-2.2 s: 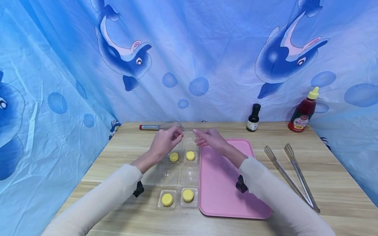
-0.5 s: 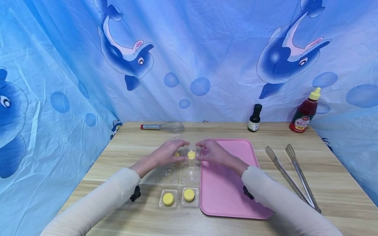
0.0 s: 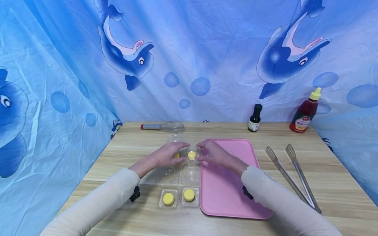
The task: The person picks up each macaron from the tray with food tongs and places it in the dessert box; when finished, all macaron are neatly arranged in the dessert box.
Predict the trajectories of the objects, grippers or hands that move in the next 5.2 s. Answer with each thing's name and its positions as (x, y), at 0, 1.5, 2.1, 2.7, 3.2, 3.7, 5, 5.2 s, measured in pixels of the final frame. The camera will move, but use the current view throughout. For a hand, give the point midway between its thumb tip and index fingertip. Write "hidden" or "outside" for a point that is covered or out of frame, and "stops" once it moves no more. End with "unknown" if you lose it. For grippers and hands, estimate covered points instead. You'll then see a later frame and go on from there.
left hand: (185, 153) (184, 155) (182, 147) (165, 135) (165, 138) (167, 134) (168, 136) (168, 139)
right hand: (193, 154) (194, 160) (193, 151) (184, 141) (181, 140) (181, 136) (182, 141) (182, 142)

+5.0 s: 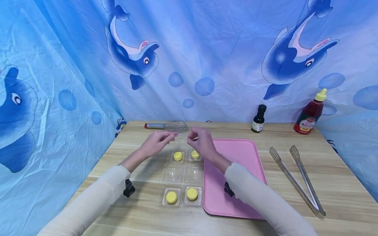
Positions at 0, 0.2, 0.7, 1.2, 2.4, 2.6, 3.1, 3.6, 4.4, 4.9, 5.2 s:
clear plastic dessert box lid: (182, 137) (182, 139) (180, 142) (178, 148) (177, 154) stops
left hand: (172, 136) (172, 138) (171, 145) (169, 149) (170, 154) (170, 154) (168, 145) (177, 160) (184, 174) stops
right hand: (186, 140) (186, 142) (179, 146) (177, 150) (177, 155) (177, 155) (183, 145) (195, 160) (197, 173) stops

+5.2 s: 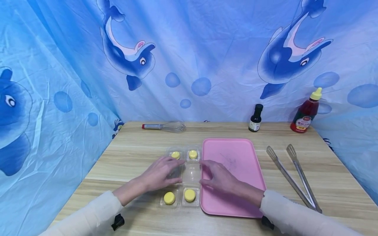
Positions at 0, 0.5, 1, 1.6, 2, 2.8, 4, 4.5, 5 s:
clear plastic dessert box lid: (191, 172) (191, 172) (192, 169) (193, 171) (193, 171) (193, 171) (190, 190) (190, 194) (190, 194)
left hand: (180, 173) (180, 172) (180, 168) (182, 167) (184, 164) (187, 167) (184, 191) (184, 197) (185, 197)
right hand: (196, 172) (195, 172) (196, 169) (197, 164) (196, 165) (196, 168) (192, 192) (191, 200) (191, 200)

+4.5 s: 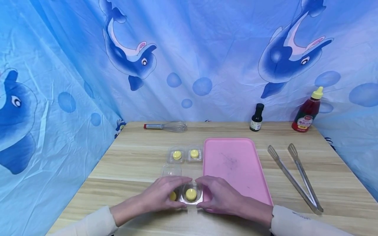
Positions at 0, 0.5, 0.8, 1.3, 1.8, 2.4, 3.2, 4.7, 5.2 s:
clear plastic dessert box lid: (172, 171) (172, 171) (172, 171) (172, 171) (172, 171) (170, 172) (170, 170) (173, 160) (173, 164)
left hand: (185, 196) (186, 195) (186, 194) (168, 165) (154, 165) (158, 172) (159, 172) (168, 162) (167, 164)
right hand: (192, 198) (192, 199) (191, 197) (183, 172) (176, 170) (174, 170) (174, 169) (180, 167) (175, 168)

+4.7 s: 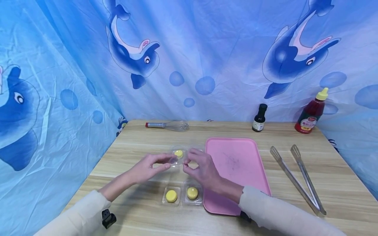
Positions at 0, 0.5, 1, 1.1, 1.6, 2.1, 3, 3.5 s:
clear plastic dessert box lid: (177, 161) (176, 165) (173, 172) (173, 175) (171, 190) (171, 194) stops
left hand: (170, 162) (169, 163) (168, 173) (168, 176) (166, 191) (166, 196) (167, 194) (168, 193)
right hand: (182, 167) (177, 167) (175, 174) (174, 177) (172, 191) (171, 196) (181, 192) (189, 193)

